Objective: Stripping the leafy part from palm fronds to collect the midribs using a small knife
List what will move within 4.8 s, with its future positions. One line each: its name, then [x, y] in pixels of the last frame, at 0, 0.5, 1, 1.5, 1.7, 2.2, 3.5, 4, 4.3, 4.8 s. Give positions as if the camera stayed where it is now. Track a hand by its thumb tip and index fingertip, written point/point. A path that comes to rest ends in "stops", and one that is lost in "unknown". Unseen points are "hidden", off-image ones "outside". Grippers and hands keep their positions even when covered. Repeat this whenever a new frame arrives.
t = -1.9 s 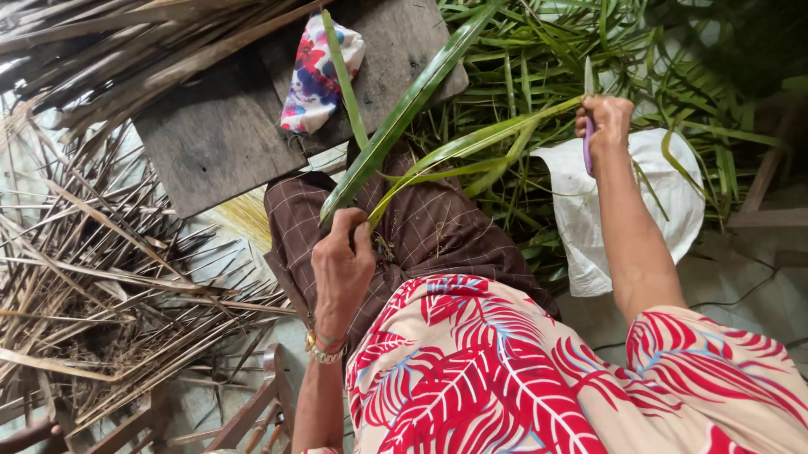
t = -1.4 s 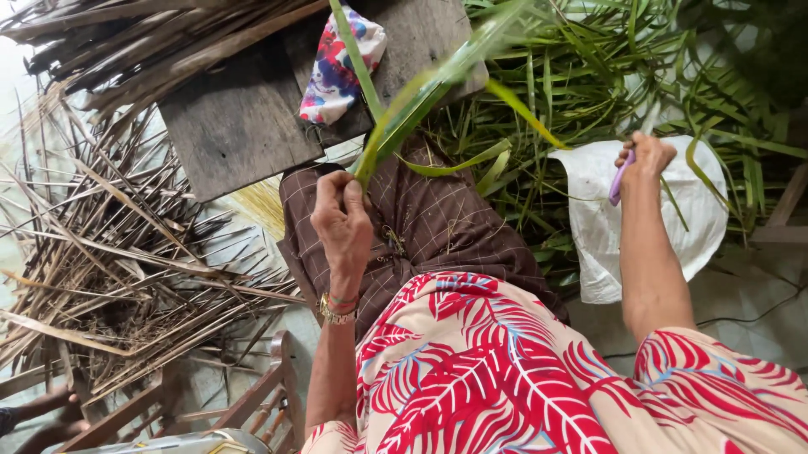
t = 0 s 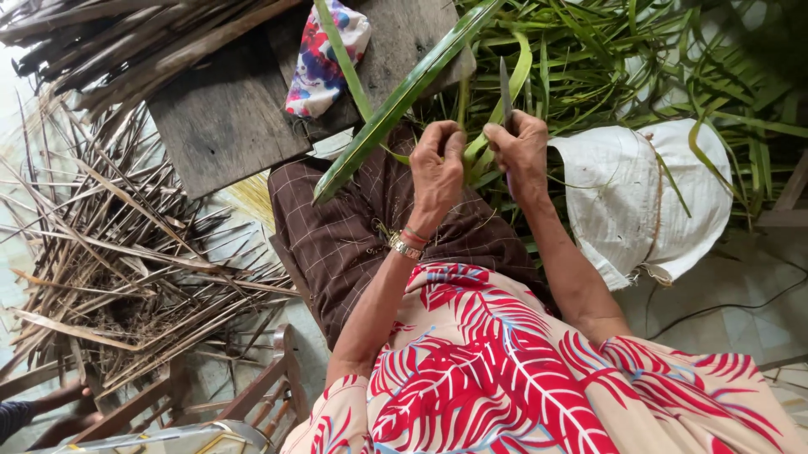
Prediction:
small knife with purple handle: [508, 124] [555, 112] [464, 189] [486, 195] [494, 171] [523, 122] [445, 193] [447, 195] [475, 190] [498, 163]
green palm leaflet with midrib: [465, 95] [444, 84] [474, 79] [493, 82] [494, 102] [488, 117] [481, 88] [492, 96] [484, 106] [491, 121]
left hand: [459, 132]/[463, 131] [428, 148]/[431, 138] [443, 171]/[445, 173] [453, 179]/[453, 184] [448, 199]/[446, 204] [387, 250]/[385, 255] [420, 186]/[422, 182] [425, 187]/[428, 184] [424, 203]/[429, 201] [419, 220]/[419, 217]
right hand: [487, 125]/[494, 136] [544, 122]/[549, 113] [461, 191]/[452, 162] [478, 165]/[474, 145] [494, 139]/[490, 121] [527, 87]/[528, 78] [440, 189]/[436, 171] [443, 193]/[439, 172] [466, 168]/[460, 155] [494, 134]/[485, 127]

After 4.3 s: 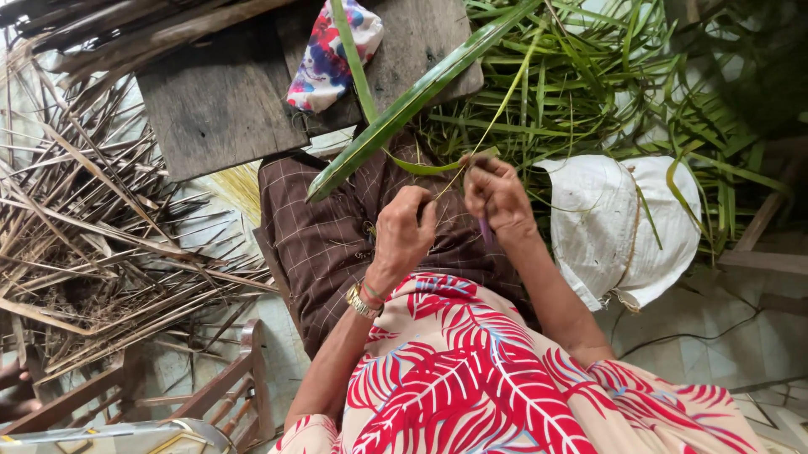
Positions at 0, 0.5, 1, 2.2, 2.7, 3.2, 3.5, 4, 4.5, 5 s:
small knife with purple handle: [478, 195] [503, 171] [526, 136] [457, 196] [466, 188] [473, 189] [507, 161] [518, 153] [465, 202] [528, 165]
green palm leaflet with midrib: [497, 113] [503, 129] [473, 162] [498, 120] [488, 122] [484, 129] [484, 154] [469, 170] [502, 119] [487, 171]
left hand: [429, 203]/[434, 201] [422, 219]/[423, 216] [378, 242]/[382, 239] [419, 220]/[423, 220] [415, 228]/[418, 229] [414, 239]/[418, 241] [406, 251]/[409, 250] [363, 271]/[364, 266] [419, 232]/[429, 238] [389, 280]/[401, 282]
right hand: [472, 173]/[467, 159] [502, 142]/[494, 134] [529, 117]/[521, 123] [454, 192]/[451, 179] [459, 181]/[456, 170] [466, 172]/[460, 161] [503, 133]/[497, 126] [516, 125]/[506, 118] [457, 199]/[453, 185] [527, 141]/[516, 128]

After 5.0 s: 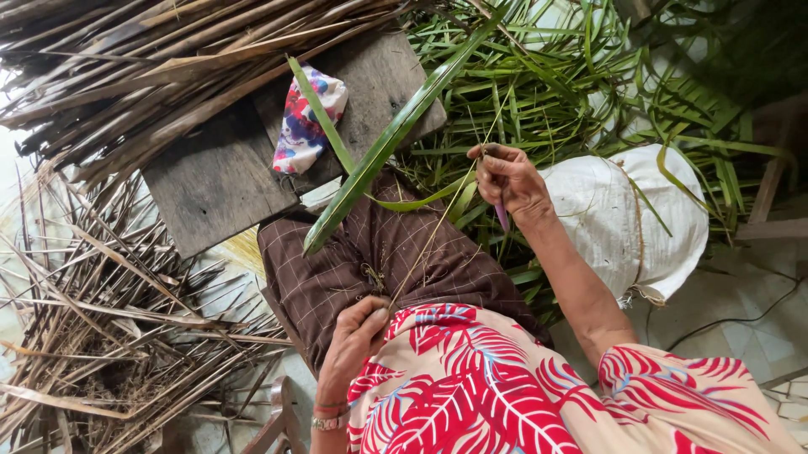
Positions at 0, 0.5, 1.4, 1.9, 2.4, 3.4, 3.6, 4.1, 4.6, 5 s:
small knife with purple handle: [492, 183] [492, 188] [486, 181] [513, 158] [510, 159] [491, 187] [497, 179] [506, 174] [507, 176] [436, 224]
green palm leaflet with midrib: [454, 195] [453, 200] [452, 199] [445, 202] [437, 193] [458, 196] [459, 195] [462, 196] [227, 185] [347, 227]
left hand: [384, 314]/[396, 314] [382, 320]/[391, 322] [382, 310]/[384, 304] [358, 323]/[359, 316] [365, 308]/[365, 303] [400, 298]/[407, 307] [394, 311]/[398, 320] [391, 320]/[394, 328] [351, 241]/[348, 234] [379, 210]/[374, 207]
right hand: [485, 161]/[473, 152] [479, 169]/[465, 153] [478, 176]/[465, 165] [503, 143]/[492, 139] [497, 146]/[485, 134] [487, 158]/[473, 144] [492, 160]/[475, 140] [501, 152]/[490, 131] [498, 154]/[491, 139] [431, 220]/[424, 200]

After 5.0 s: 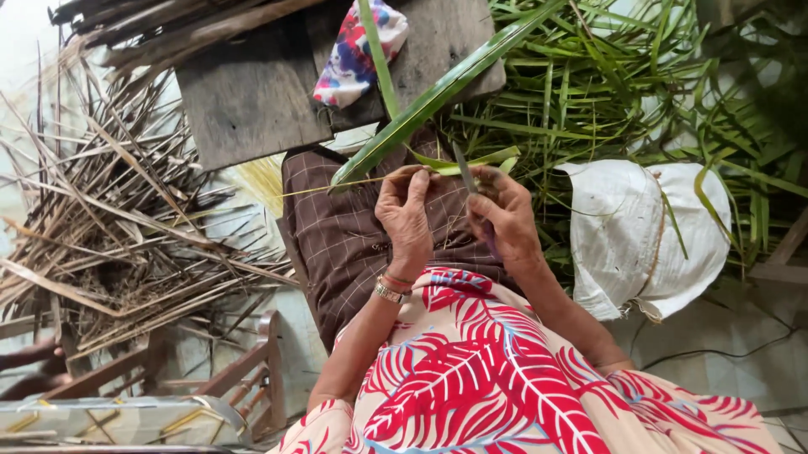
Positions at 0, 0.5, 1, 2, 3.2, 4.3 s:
small knife with purple handle: [476, 199] [480, 184] [511, 188] [476, 196] [483, 195] [492, 199]
green palm leaflet with midrib: [385, 180] [401, 216] [431, 212] [440, 202] [431, 221] [434, 216]
left hand: [424, 171]/[419, 167] [500, 273]/[507, 254] [466, 201]/[460, 185] [450, 198]/[454, 198] stops
right hand: [472, 195]/[469, 172] [479, 171]/[474, 161] [510, 165]/[506, 155] [477, 199]/[475, 179] [479, 190]/[473, 172] [482, 185]/[477, 173]

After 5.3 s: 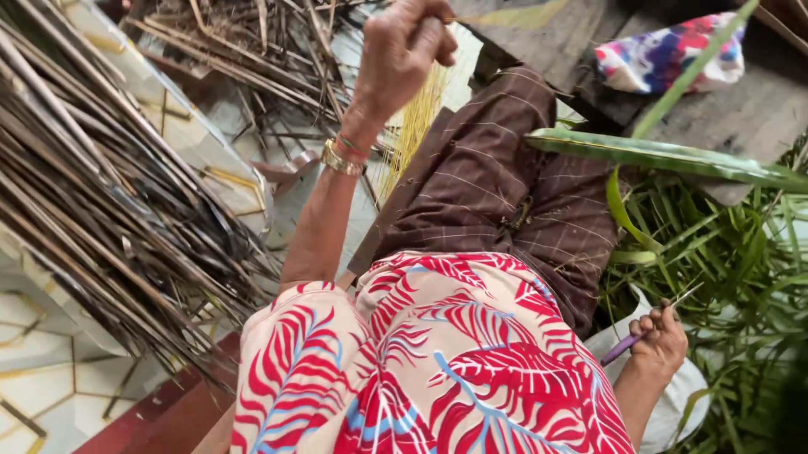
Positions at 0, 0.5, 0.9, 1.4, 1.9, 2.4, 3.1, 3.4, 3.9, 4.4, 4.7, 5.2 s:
small knife with purple handle: [649, 327] [660, 331] [656, 323] [644, 275] [624, 243] [631, 250] [637, 244] [712, 272] [719, 385] [664, 416] [659, 345] [698, 264]
broad green palm leaflet with midrib: [669, 156] [669, 156] [669, 156] [729, 189] [735, 205] [737, 212] [748, 219] [752, 245] [705, 228] outside outside [802, 264]
left hand: [439, 25]/[452, 19] [381, 69]/[389, 64] [461, 91]/[447, 69] [610, 173]/[609, 157] [635, 189]/[620, 188] [637, 196]/[628, 195] [645, 206]/[630, 203] [640, 205]/[626, 202] [627, 95]/[624, 99] [662, 63]/[656, 72] [704, 148]/[705, 151] [717, 241]/[722, 244]
right hand: [674, 306]/[668, 299] [688, 308]/[683, 303] [676, 294]/[682, 310] [651, 264]/[653, 255] [622, 241]/[621, 236] [627, 250]/[625, 245] [634, 242]/[636, 237] [716, 261]/[716, 261] [750, 376]/[750, 376] [692, 418]/[698, 421] [712, 327]/[704, 337] [705, 239]/[696, 249]

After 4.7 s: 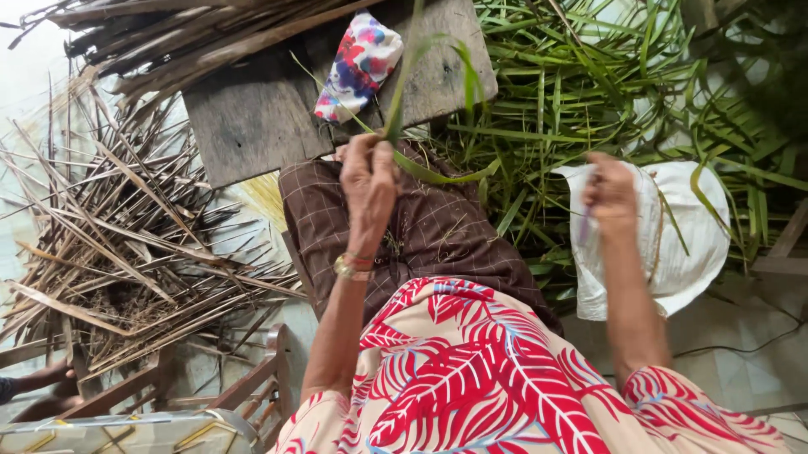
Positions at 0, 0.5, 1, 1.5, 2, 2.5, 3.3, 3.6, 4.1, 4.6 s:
small knife with purple handle: [588, 202] [506, 156] [533, 164] [475, 190] [481, 195] [515, 161] [572, 137] [603, 123] [698, 98] [446, 198]
broad green palm leaflet with midrib: [409, 57] [538, 93] [494, 78] [526, 103] [518, 107] [504, 141] [457, 187] [441, 193] [345, 145] [479, 103]
left hand: [381, 141]/[388, 137] [468, 157]/[473, 155] [451, 132]/[463, 130] [459, 174]/[472, 169] [451, 187]/[462, 196] [416, 231]/[421, 239] [320, 287]/[321, 296] [285, 300]/[291, 293] [266, 261]/[274, 258] [424, 179]/[426, 185]
right hand: [594, 153]/[600, 163] [487, 142]/[493, 151] [515, 153]/[529, 154] [472, 195]/[468, 166] [477, 189]/[477, 168] [517, 145]/[512, 124] [581, 113]/[575, 94] [619, 84]/[615, 71] [709, 71]/[714, 64] [444, 206]/[439, 175]

